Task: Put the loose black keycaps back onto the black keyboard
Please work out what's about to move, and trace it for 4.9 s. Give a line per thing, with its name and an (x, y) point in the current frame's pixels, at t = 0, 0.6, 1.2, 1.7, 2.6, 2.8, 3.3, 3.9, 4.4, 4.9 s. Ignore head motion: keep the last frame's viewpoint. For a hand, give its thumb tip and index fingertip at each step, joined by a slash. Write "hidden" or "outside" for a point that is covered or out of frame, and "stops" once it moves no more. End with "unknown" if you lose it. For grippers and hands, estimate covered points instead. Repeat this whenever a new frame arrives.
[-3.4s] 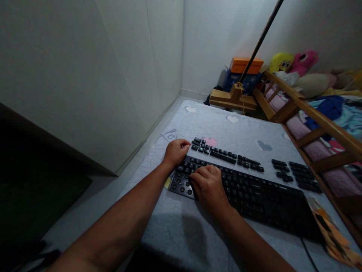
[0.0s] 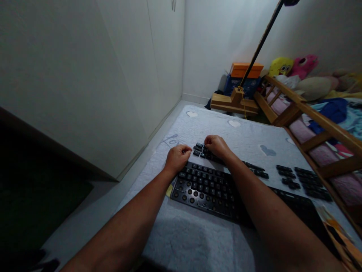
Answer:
small black keycap: (205, 145) (205, 145) hidden hidden hidden hidden (189, 184) stops
left hand: (189, 152)/(192, 152) (189, 152)/(192, 151) (189, 152)/(192, 151) (190, 152)/(193, 151) (189, 152)/(193, 152) (189, 152)/(193, 152) (189, 152)/(192, 151) (190, 148)/(192, 145) (197, 145)/(199, 142) (196, 146)/(199, 146)
right hand: (207, 146)/(204, 145) (208, 145)/(206, 144) (192, 185)/(188, 184) (189, 186)/(187, 186) (186, 188)/(186, 193) (186, 188)/(187, 193) (218, 183)/(213, 179) (224, 185)/(220, 181) stops

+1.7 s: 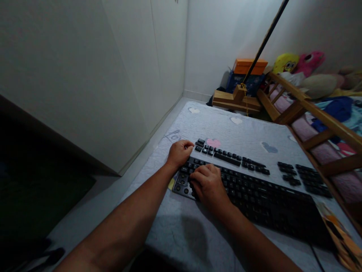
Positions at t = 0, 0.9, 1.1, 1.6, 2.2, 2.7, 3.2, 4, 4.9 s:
medium-width black keycap: (201, 141) (201, 141) (201, 141) (201, 141) (201, 141) (200, 139) (199, 140) (194, 138) (182, 173)
left hand: (191, 147)/(194, 147) (191, 148)/(195, 147) (191, 148)/(195, 147) (191, 147)/(194, 147) (192, 144)/(194, 141) (199, 141)/(201, 138) (198, 142)/(200, 142) (191, 142)/(193, 140) (179, 175)/(183, 173)
right hand: (191, 180)/(189, 180) (188, 183)/(188, 187) (188, 182)/(189, 187) (220, 177)/(215, 173) (225, 180)/(221, 176) stops

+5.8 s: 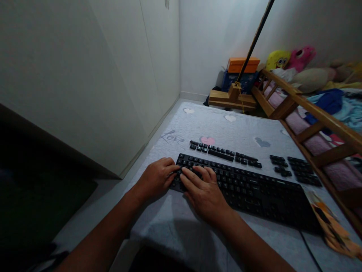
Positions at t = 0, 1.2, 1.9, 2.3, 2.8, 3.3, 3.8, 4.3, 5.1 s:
left hand: (175, 173)/(180, 170) (176, 169)/(176, 170) (177, 169)/(176, 170) (177, 169)/(176, 171) (177, 169)/(176, 170) (177, 171)/(176, 171) (183, 148)/(185, 146) (193, 143)/(196, 143) (189, 141)/(190, 139)
right hand: (185, 191)/(180, 177) (180, 196)/(177, 179) (179, 198)/(177, 179) (179, 198)/(177, 179) (181, 195)/(179, 180) (190, 189)/(187, 182) (215, 179)/(210, 174) (228, 176)/(224, 172) (229, 177)/(224, 173)

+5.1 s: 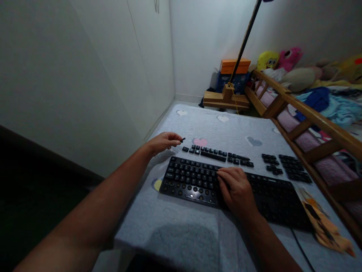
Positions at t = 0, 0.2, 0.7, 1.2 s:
long black keycap: (182, 141) (181, 144) (180, 155) (181, 160)
left hand: (180, 144)/(182, 141) (179, 148)/(181, 146) (178, 157)/(181, 156) (179, 162)/(181, 161)

